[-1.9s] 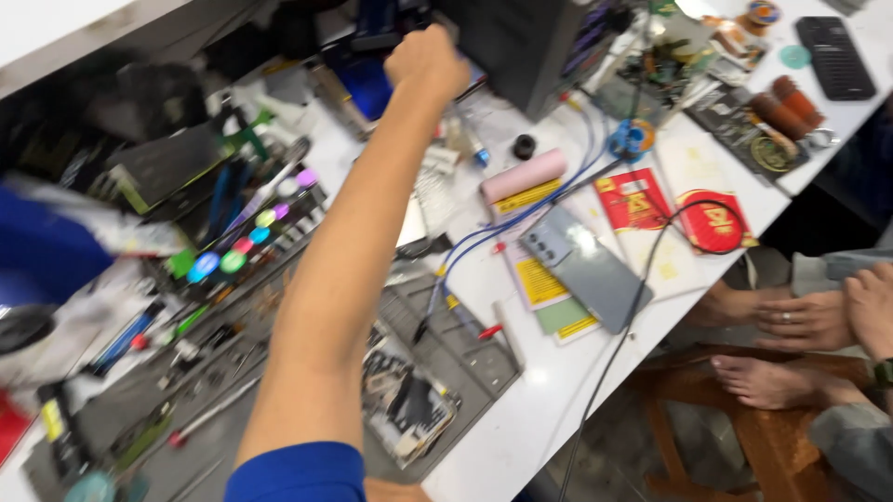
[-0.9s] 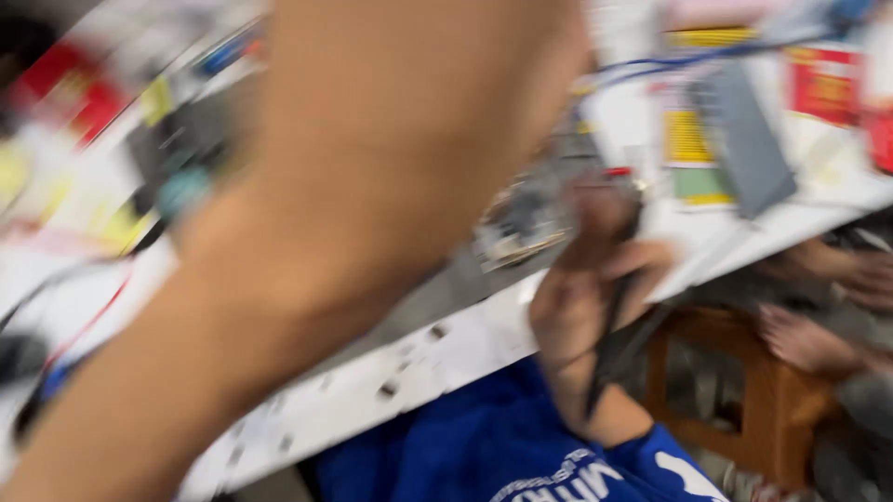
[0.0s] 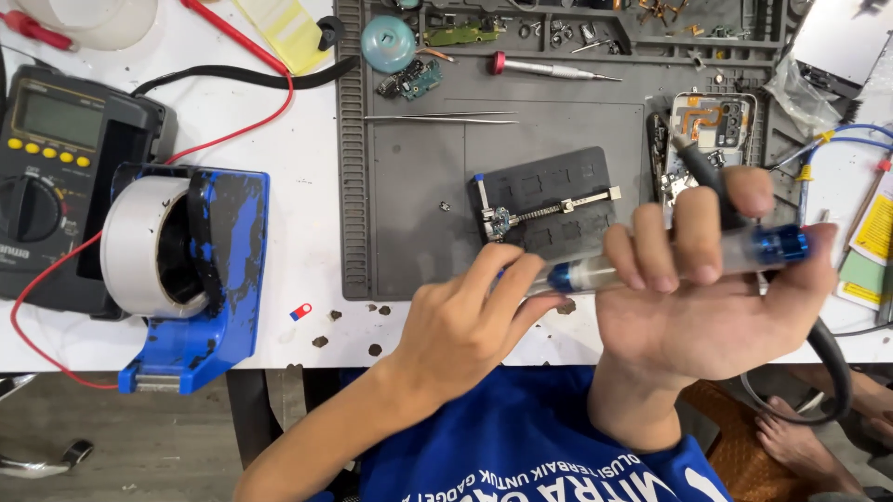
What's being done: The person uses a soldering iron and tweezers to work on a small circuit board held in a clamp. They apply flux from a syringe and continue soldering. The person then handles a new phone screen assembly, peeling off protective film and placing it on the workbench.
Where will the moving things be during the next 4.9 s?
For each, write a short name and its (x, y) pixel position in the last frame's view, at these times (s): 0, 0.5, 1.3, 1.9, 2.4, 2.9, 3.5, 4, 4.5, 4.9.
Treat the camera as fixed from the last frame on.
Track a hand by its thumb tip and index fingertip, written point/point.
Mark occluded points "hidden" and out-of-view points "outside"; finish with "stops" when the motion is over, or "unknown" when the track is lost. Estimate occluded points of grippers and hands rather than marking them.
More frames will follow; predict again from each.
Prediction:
flux syringe with blue ends: (684, 261) (661, 246) (593, 219) (584, 221) (577, 221) (569, 207) (567, 206) (561, 202) stops
clear plastic syringe cap: (527, 283) (404, 239) (428, 237) stops
black soldering iron: (726, 202) (693, 174) (608, 149) (592, 149) (581, 145) (573, 135) (567, 131) (565, 133) (567, 132) (572, 125)
left hand: (561, 296)/(533, 268) (419, 247)/(411, 224) (439, 242)/(415, 223) stops
right hand: (827, 241)/(748, 225) (787, 254)/(715, 227) (652, 207)/(631, 185) (633, 210)/(621, 188) (621, 215)/(607, 186) (612, 196)/(603, 174) (599, 201)/(598, 171) (597, 188)/(592, 164) (600, 189)/(600, 165) (607, 182)/(606, 165)

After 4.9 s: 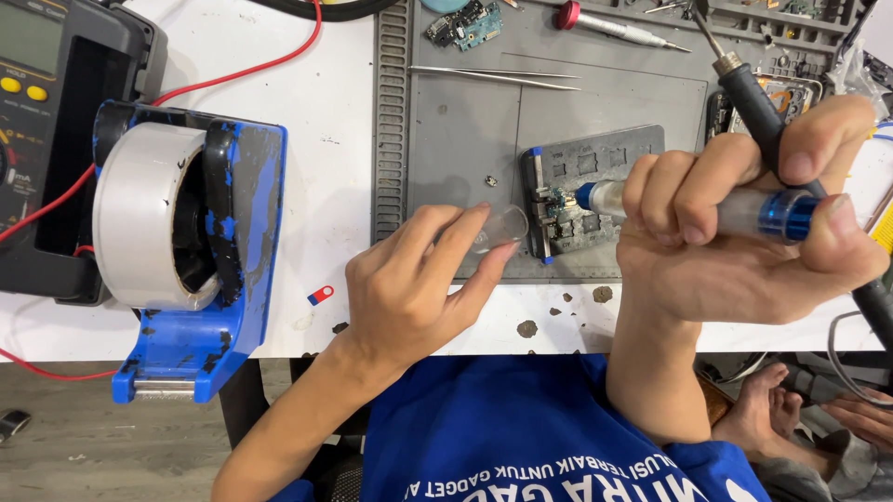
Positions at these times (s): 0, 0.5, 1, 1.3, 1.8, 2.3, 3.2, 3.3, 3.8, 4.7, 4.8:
flux syringe with blue ends: (700, 208) (695, 206) (696, 206) (692, 202) (701, 209) (688, 225) (687, 238) (689, 238) (748, 239) (607, 223) (587, 208)
black soldering iron: (765, 123) (758, 122) (763, 118) (754, 115) (761, 123) (736, 139) (733, 156) (730, 155) (827, 152) (756, 219) (762, 213)
left hand: (505, 231)/(482, 218) (506, 231)/(483, 218) (506, 232)/(481, 217) (504, 230)/(480, 220) (505, 233)/(479, 218) (506, 231)/(479, 218) (507, 232)/(481, 215) (507, 231)/(482, 214) (512, 235)/(491, 220) (507, 225)/(504, 196) (507, 220)/(505, 192)
right hand: (834, 206)/(787, 176) (819, 204)/(784, 171) (821, 204)/(786, 172) (814, 197)/(775, 167) (832, 215)/(770, 172) (805, 227)/(760, 191) (795, 248)/(756, 206) (795, 247)/(753, 207) outside/(849, 213) (631, 286)/(734, 239) (624, 255)/(737, 230)

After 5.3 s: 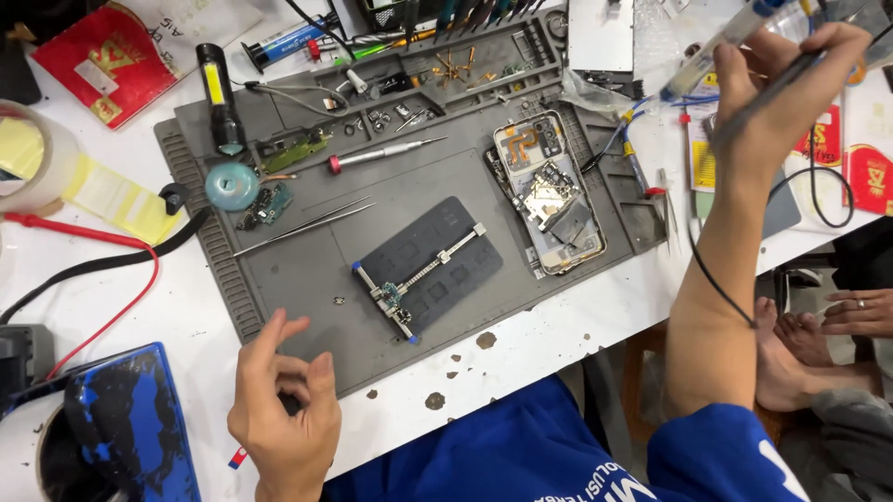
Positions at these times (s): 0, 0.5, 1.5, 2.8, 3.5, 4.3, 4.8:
flux syringe with blue ends: (726, 46) (651, 89) hidden hidden hidden hidden hidden
black soldering iron: (765, 95) (667, 177) (471, 343) (476, 345) (471, 339) (476, 346) (479, 341)
left hand: (319, 354)/(279, 320) (358, 337)/(322, 317) (345, 323)/(335, 300) (355, 323)/(339, 302) (354, 323)/(345, 313) (538, 487)/(543, 498) unknown
right hand: (724, 39)/(798, 51) (738, 146)/(717, 145) (430, 330)/(437, 320) (429, 325)/(435, 322) (427, 327)/(434, 320) (430, 329)/(433, 321) (427, 322)/(424, 318)

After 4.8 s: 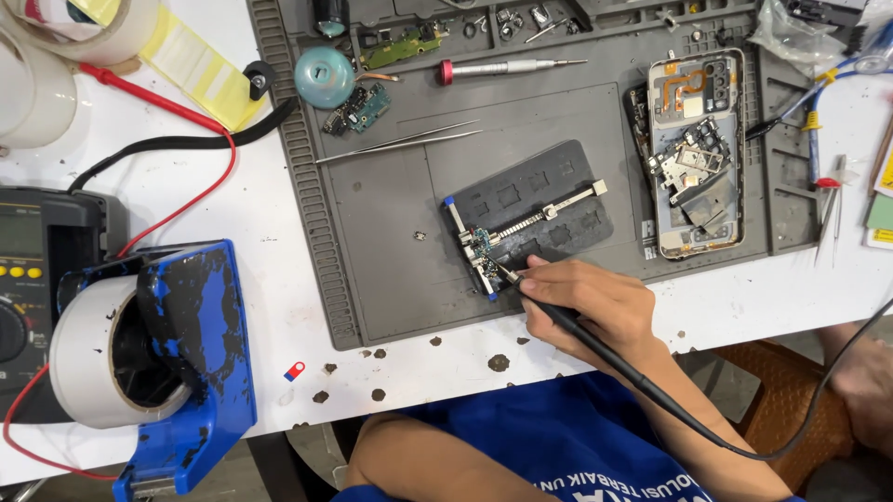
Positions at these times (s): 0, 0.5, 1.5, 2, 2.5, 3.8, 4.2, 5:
black soldering iron: (580, 335) (579, 339) (567, 331) stops

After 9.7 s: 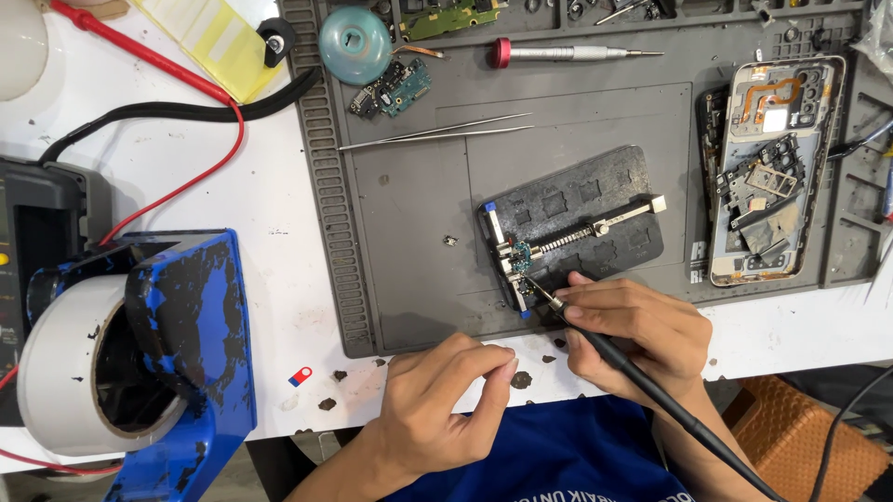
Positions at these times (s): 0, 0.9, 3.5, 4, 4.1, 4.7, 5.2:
dark clamp holder with small circuit board: (573, 227) (573, 227) (573, 227) (586, 217) (573, 218) (359, 226) (341, 195)
left hand: (502, 356)/(506, 365) (504, 358)/(507, 364) (586, 358)/(568, 337) (590, 283)/(601, 176) (581, 286)/(589, 180) (428, 258)/(299, 248) (388, 228)/(297, 192)

